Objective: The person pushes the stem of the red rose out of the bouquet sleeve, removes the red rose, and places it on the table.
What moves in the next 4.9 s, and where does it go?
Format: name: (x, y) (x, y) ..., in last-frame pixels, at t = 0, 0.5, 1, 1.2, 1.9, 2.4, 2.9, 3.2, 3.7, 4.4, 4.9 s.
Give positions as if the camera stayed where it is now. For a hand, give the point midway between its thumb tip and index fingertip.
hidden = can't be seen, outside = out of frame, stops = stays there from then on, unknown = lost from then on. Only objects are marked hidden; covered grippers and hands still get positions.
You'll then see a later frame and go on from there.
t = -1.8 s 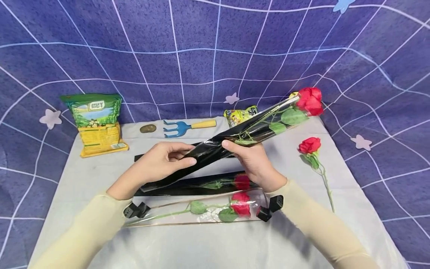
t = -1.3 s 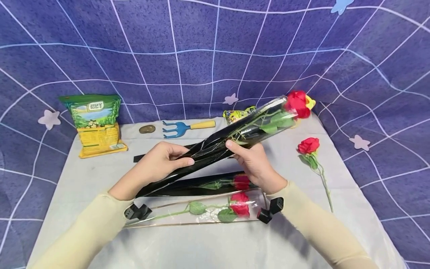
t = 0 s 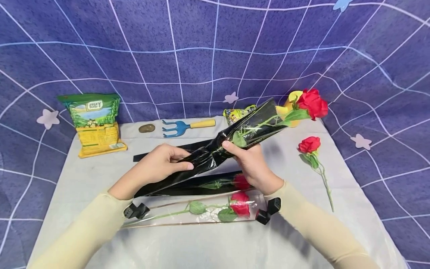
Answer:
red rose with green stem: (277, 120) (281, 123) (275, 123) (265, 123) (262, 134) (287, 128) (359, 116) (362, 137) (308, 171) (309, 174) (294, 146)
black bouquet sleeve: (215, 151) (219, 149) (218, 145) (213, 145) (210, 151) (210, 153) (204, 159) (204, 159) (202, 157) (179, 171) (204, 194)
left hand: (189, 163) (193, 159) (186, 163) (176, 164) (176, 168) (171, 169) (164, 169) (165, 169) (166, 169) (167, 172) (190, 190)
right hand: (224, 137) (224, 137) (234, 145) (258, 136) (268, 128) (294, 119) (372, 107) (374, 117) (300, 151) (292, 140) (224, 166)

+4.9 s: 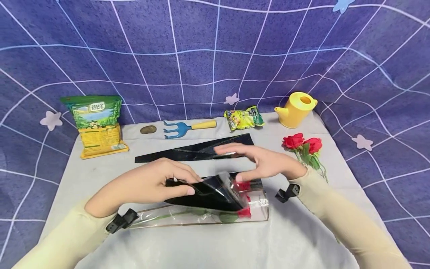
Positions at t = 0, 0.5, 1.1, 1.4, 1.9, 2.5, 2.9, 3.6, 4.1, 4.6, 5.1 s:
black bouquet sleeve: (205, 194) (204, 189) (201, 154) (204, 159) (204, 162) (223, 165) stops
red rose with green stem: (242, 186) (242, 186) (242, 186) (242, 186) (242, 186) (242, 186) (216, 185) (215, 177) (220, 162) (219, 165) (225, 139)
black bouquet sleeve: (198, 187) (198, 187) (198, 187) (198, 187) (198, 187) (198, 187) (199, 186) (198, 180) (202, 165) (203, 172) (210, 150)
left hand: (191, 190) (173, 187) (145, 158) (148, 162) (149, 166) (174, 185) (174, 190) (172, 181) (173, 170) (182, 173) (185, 162)
right hand: (225, 166) (232, 180) (245, 142) (243, 141) (240, 143) (224, 170) (220, 182) (223, 174) (231, 158) (233, 153) (236, 146)

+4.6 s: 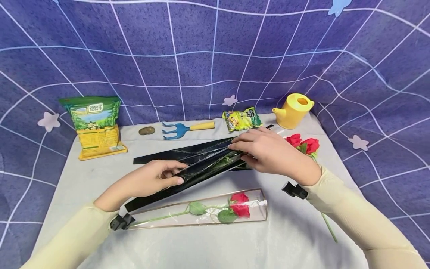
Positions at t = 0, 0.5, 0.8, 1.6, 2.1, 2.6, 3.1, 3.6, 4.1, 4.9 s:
red rose with green stem: (218, 164) (224, 140) (231, 132) (237, 140) (239, 138) (239, 131) (240, 133) (253, 127) (251, 128) (253, 124)
black bouquet sleeve: (202, 171) (208, 150) (214, 145) (217, 151) (216, 156) (214, 154) (212, 160) (216, 157) stops
left hand: (181, 173) (184, 162) (188, 158) (192, 169) (192, 173) (192, 170) (194, 168) (189, 169) (188, 169) (196, 169)
right hand: (231, 153) (235, 146) (234, 138) (233, 134) (231, 136) (222, 137) (218, 146) (234, 135) (241, 129) (227, 139)

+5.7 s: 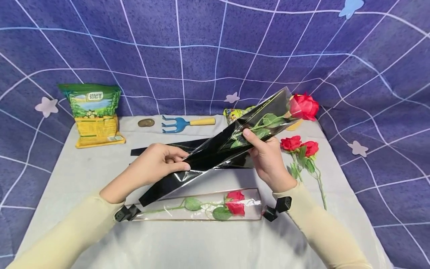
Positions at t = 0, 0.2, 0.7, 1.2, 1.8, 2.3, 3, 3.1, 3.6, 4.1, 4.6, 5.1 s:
red rose with green stem: (267, 123) (267, 124) (264, 126) (264, 124) (260, 121) (259, 127) (261, 129) (261, 128) (252, 115) (251, 120) (260, 134) (258, 131)
black bouquet sleeve: (218, 149) (218, 149) (216, 148) (218, 149) (215, 149) (216, 150) (220, 148) (221, 147) (216, 136) (215, 138) (222, 148) (219, 147)
left hand: (186, 164) (183, 162) (178, 156) (193, 154) (196, 155) (197, 157) (198, 153) (200, 152) (191, 144) (189, 146) (196, 152) (194, 150)
right hand: (243, 127) (247, 125) (251, 124) (248, 125) (232, 129) (229, 136) (235, 134) (235, 134) (235, 141) (241, 141) (243, 131) (238, 132)

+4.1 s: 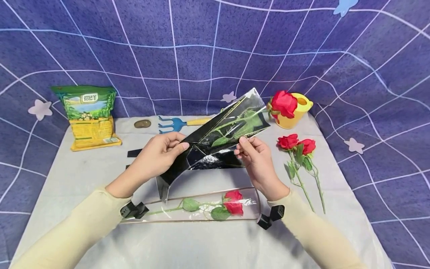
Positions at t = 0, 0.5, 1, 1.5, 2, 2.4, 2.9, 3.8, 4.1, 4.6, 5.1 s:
red rose with green stem: (247, 120) (257, 133) (254, 130) (257, 127) (255, 126) (255, 127) (255, 121) (263, 129) (259, 131) (253, 133) (248, 139)
black bouquet sleeve: (211, 138) (218, 148) (215, 147) (216, 145) (213, 146) (213, 146) (214, 148) (215, 145) (214, 146) (210, 148) (205, 152)
left hand: (185, 146) (192, 153) (191, 151) (190, 154) (193, 155) (189, 154) (195, 152) (186, 152) (193, 151) (188, 149) (185, 154)
right hand: (238, 141) (239, 131) (235, 132) (235, 130) (228, 133) (232, 131) (227, 133) (230, 132) (225, 135) (239, 142) (260, 137)

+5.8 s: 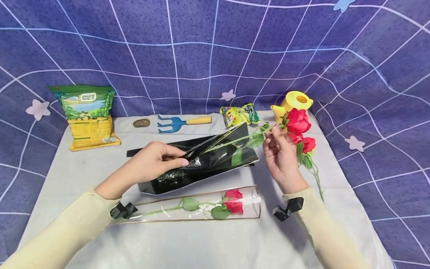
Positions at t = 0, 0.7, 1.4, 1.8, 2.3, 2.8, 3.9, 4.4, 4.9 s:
red rose with green stem: (255, 136) (336, 134) (286, 178) (287, 179) (286, 183) stops
black bouquet sleeve: (203, 161) (194, 164) (199, 167) (200, 168) (202, 169) (199, 162) (194, 168) stops
left hand: (183, 161) (166, 169) (174, 172) (176, 173) (178, 174) (148, 169) (140, 165) (177, 199) (178, 209)
right hand: (272, 128) (345, 115) (279, 161) (279, 160) (244, 157) (246, 150) (241, 156) (217, 190) (212, 205)

